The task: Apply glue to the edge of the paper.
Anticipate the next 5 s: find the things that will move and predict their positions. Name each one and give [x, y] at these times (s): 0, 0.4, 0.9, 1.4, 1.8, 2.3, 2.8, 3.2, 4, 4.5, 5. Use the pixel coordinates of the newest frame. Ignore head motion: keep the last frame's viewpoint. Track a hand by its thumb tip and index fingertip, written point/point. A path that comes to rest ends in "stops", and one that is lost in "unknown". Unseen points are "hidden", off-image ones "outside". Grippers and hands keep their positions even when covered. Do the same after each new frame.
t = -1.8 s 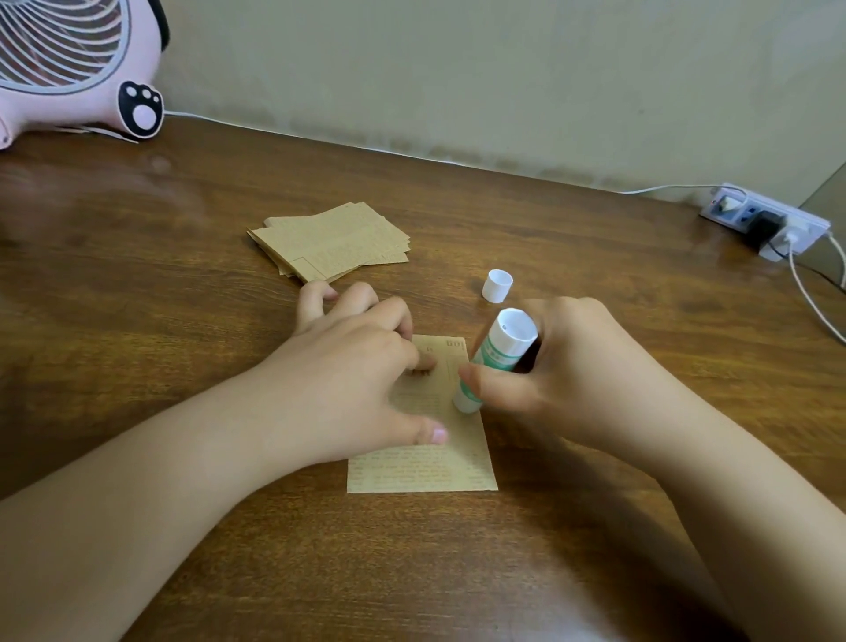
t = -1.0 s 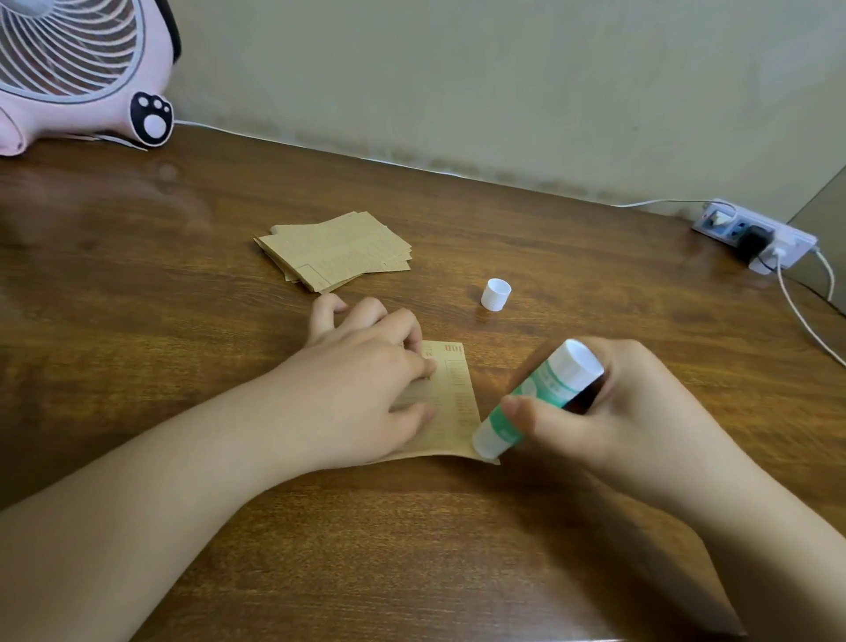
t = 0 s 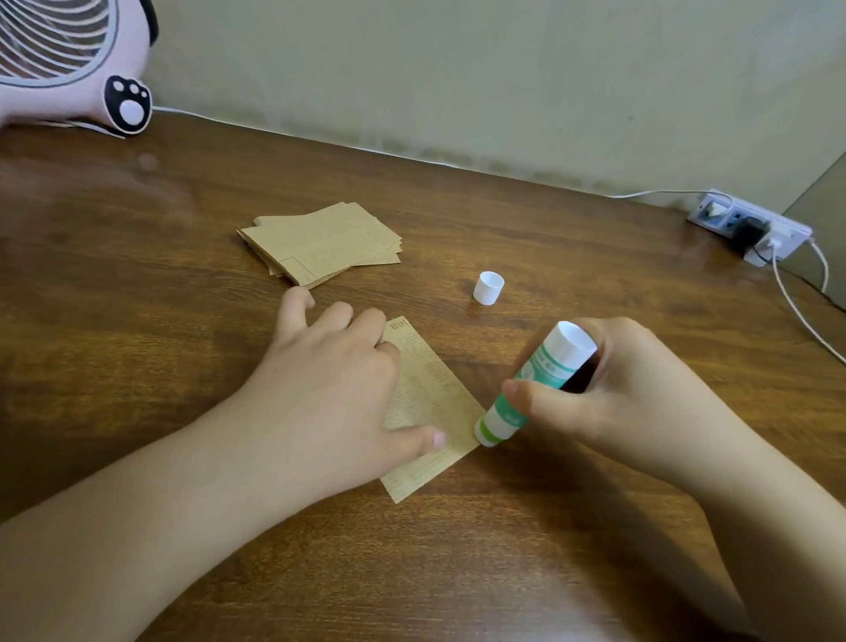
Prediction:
green and white glue stick: [534, 383] [521, 380] [534, 392] [600, 341] [534, 342] [521, 329] [469, 321] [468, 319] [536, 352] [468, 324] [447, 310]
brown paper with red headline: [402, 406] [399, 406] [399, 406] [408, 400] [425, 440] [418, 408] [413, 408] [404, 407] [409, 408] stops
left hand: [473, 423]/[407, 357] [421, 415]/[415, 335] [426, 421]/[416, 331] [455, 420]/[394, 358] [454, 430]/[438, 403] [460, 437]/[456, 382] [450, 437]/[451, 373] [435, 422]/[441, 334] [447, 423]/[438, 333] [453, 402]/[424, 322] [410, 405]/[423, 336]
right hand: [508, 398]/[523, 399] [489, 390]/[498, 400] [492, 431]/[483, 414] [553, 354]/[541, 342] [491, 369]/[499, 373] [480, 358]/[491, 358] [438, 354]/[455, 347] [433, 351]/[450, 343] [495, 401]/[494, 389] [431, 358]/[448, 346] [410, 346]/[427, 333]

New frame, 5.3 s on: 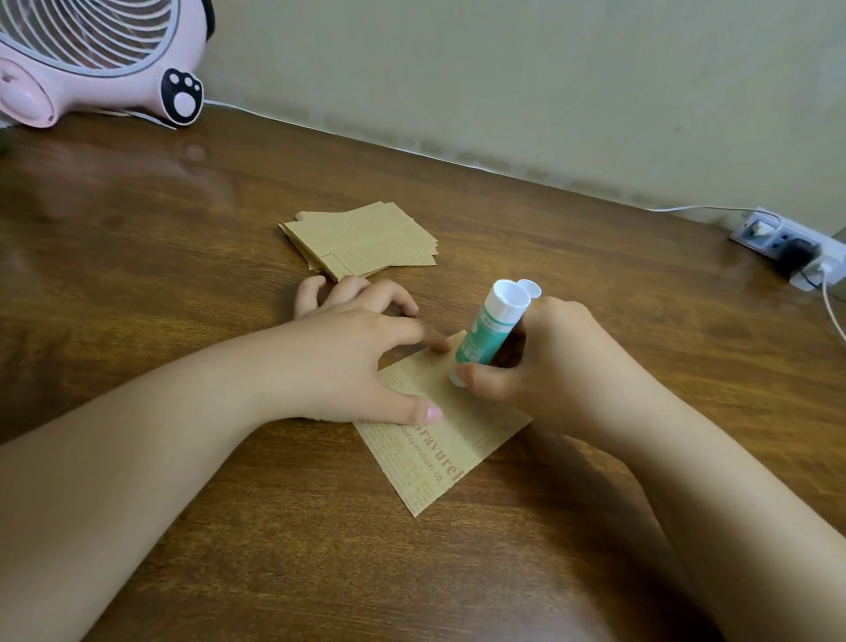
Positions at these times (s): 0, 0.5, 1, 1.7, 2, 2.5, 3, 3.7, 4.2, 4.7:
green and white glue stick: [488, 334] [556, 396] [507, 327] [520, 368] [538, 387] [556, 327] [457, 334] [476, 349] [530, 402] [450, 344]
brown paper with red headline: [439, 418] [441, 416] [445, 416] [443, 415] [444, 414] [442, 417] [436, 425] [453, 434] [456, 429] [456, 424]
left hand: [447, 411]/[459, 339] [452, 408]/[461, 345] [449, 405]/[457, 336] [448, 407]/[455, 341] [403, 419]/[457, 327] [388, 413]/[442, 343] [388, 414]/[438, 343] [399, 429]/[452, 364] [398, 427]/[449, 361] [403, 415]/[437, 346]
right hand: [456, 366]/[466, 361] [515, 443]/[516, 423] [463, 359]/[475, 355] [480, 411]/[486, 393] [499, 431]/[500, 416] [502, 371]/[501, 358] [426, 371]/[431, 361] [444, 385]/[443, 372] [496, 452]/[495, 438] [420, 379]/[425, 369]

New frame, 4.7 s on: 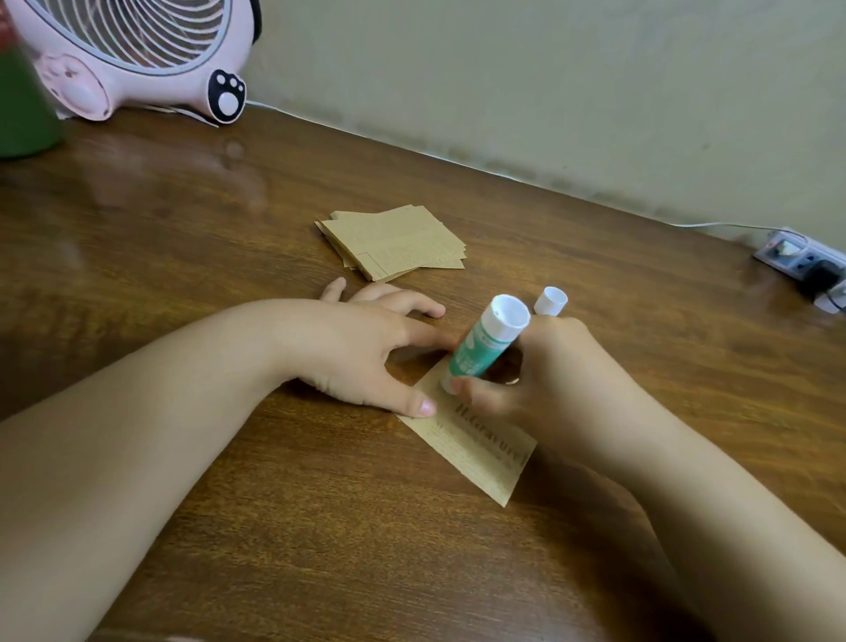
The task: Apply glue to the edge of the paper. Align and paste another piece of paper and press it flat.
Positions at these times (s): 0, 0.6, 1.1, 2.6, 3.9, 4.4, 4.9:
green and white glue stick: [482, 345] [574, 411] [472, 362] [543, 409] [607, 314] [614, 300] [617, 298]
brown paper with red headline: [481, 424] [485, 406] [479, 445] [481, 409] [469, 391] stops
left hand: [432, 411]/[465, 347] [445, 402]/[474, 352] [416, 433]/[459, 347] [418, 435]/[467, 349] [447, 349]/[468, 316] [445, 336]/[466, 310] [417, 288]/[427, 263]
right hand: [452, 378]/[456, 368] [532, 456]/[530, 438] [434, 402]/[435, 387] [498, 449]/[501, 430] [615, 348]/[600, 280] [618, 333]/[593, 286] [591, 335]/[577, 282]

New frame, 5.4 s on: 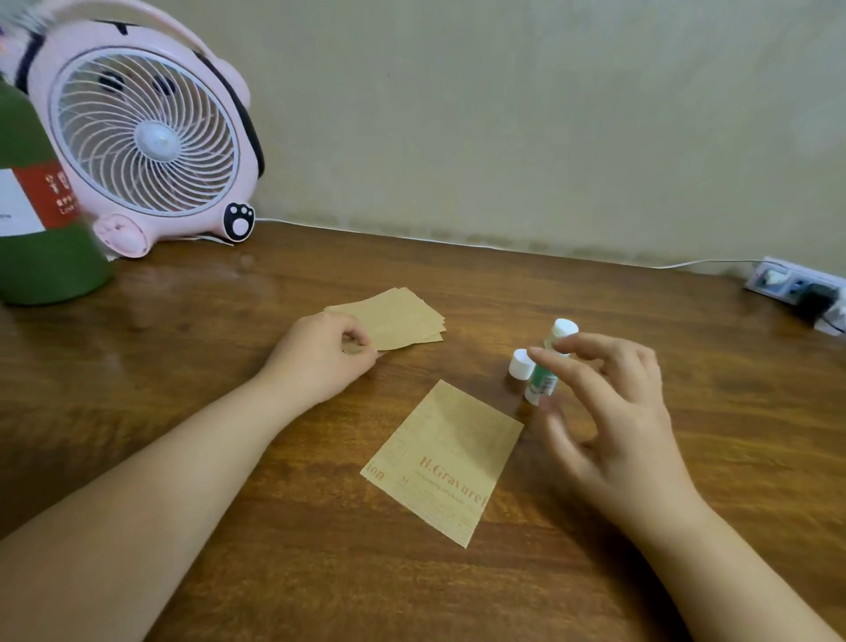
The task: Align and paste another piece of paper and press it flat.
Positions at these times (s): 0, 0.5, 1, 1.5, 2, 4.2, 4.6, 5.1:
brown paper with red headline: [447, 457] [447, 457] [437, 453] [475, 548] [445, 569] hidden hidden hidden
brown paper with faint print and small square: [383, 320] [435, 354] [547, 407] [468, 458] [473, 481] [465, 490] [469, 492] [466, 500]
left hand: [377, 343]/[374, 341] [365, 335]/[365, 340] [479, 580]/[456, 544] outside/[405, 580] outside/[384, 591] unknown
right hand: [549, 393]/[531, 347] [505, 421]/[521, 326] [569, 404]/[563, 426] [480, 462]/[496, 486] [480, 480]/[493, 500] [533, 503]/[553, 511] [535, 504]/[557, 513] [535, 514]/[553, 493]

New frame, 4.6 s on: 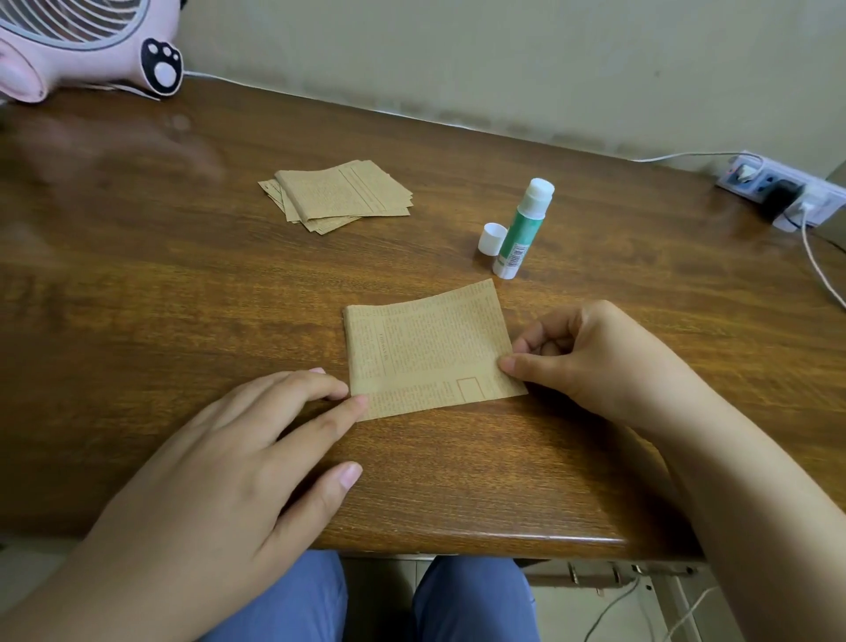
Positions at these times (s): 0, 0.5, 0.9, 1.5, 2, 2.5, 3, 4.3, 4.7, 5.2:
brown paper with faint print and small square: [431, 352] [427, 358] [423, 356] [416, 358] [420, 352] [417, 359] [425, 358] [420, 376] [433, 366] [430, 364]
left hand: [358, 480]/[380, 405] [349, 467]/[366, 406] [345, 457]/[361, 409] [392, 399]/[381, 390] [397, 388]/[380, 291] [396, 387]/[366, 281] [394, 387]/[358, 283] [412, 367]/[396, 283] [407, 368]/[389, 283] [410, 359]/[380, 277]
right hand: [494, 360]/[515, 368] [494, 368]/[513, 347] [460, 377]/[468, 383] [445, 358]/[446, 364] [371, 341]/[367, 345] [388, 320]/[390, 332] [439, 306]/[437, 313] [413, 333]/[364, 281] [468, 307]/[435, 285] [457, 309]/[431, 271]

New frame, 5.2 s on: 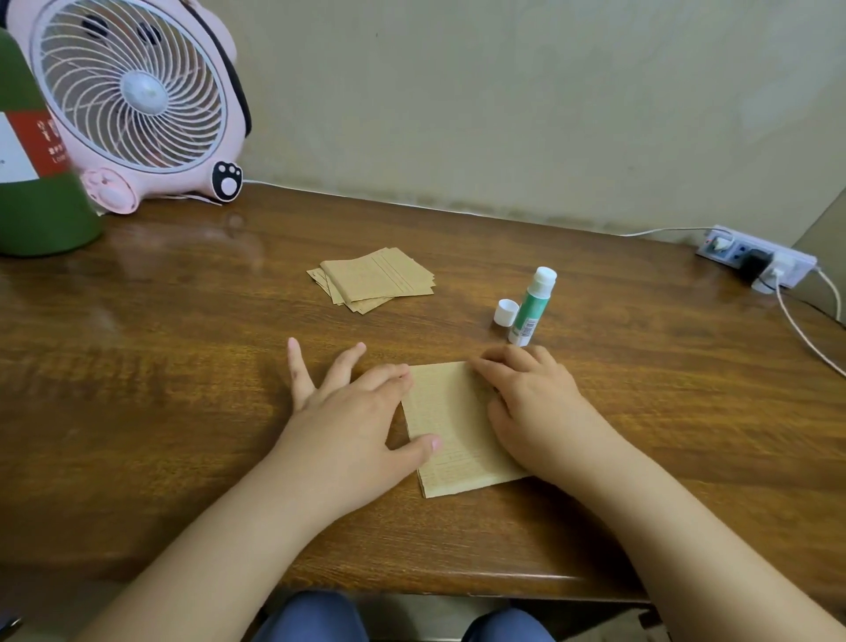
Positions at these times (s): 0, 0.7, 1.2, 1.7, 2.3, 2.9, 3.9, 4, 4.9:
brown paper with faint print and small square: [465, 425] [432, 416] [425, 416] [423, 418] [448, 425] [465, 421] [463, 422] [465, 423] [454, 429]
left hand: [451, 421]/[419, 351] [436, 419]/[417, 357] [428, 422]/[408, 361] [443, 444]/[383, 449] [449, 427]/[428, 355] [445, 428]/[422, 350] [454, 422]/[429, 336] [468, 447]/[455, 371] [418, 414]/[410, 342]
right hand: [486, 376]/[460, 345] [432, 405]/[393, 365] [426, 404]/[391, 373] [462, 410]/[440, 379] [439, 394]/[406, 344] [487, 377]/[454, 344] [518, 468]/[492, 403] [490, 516]/[470, 428] [480, 401]/[506, 370]

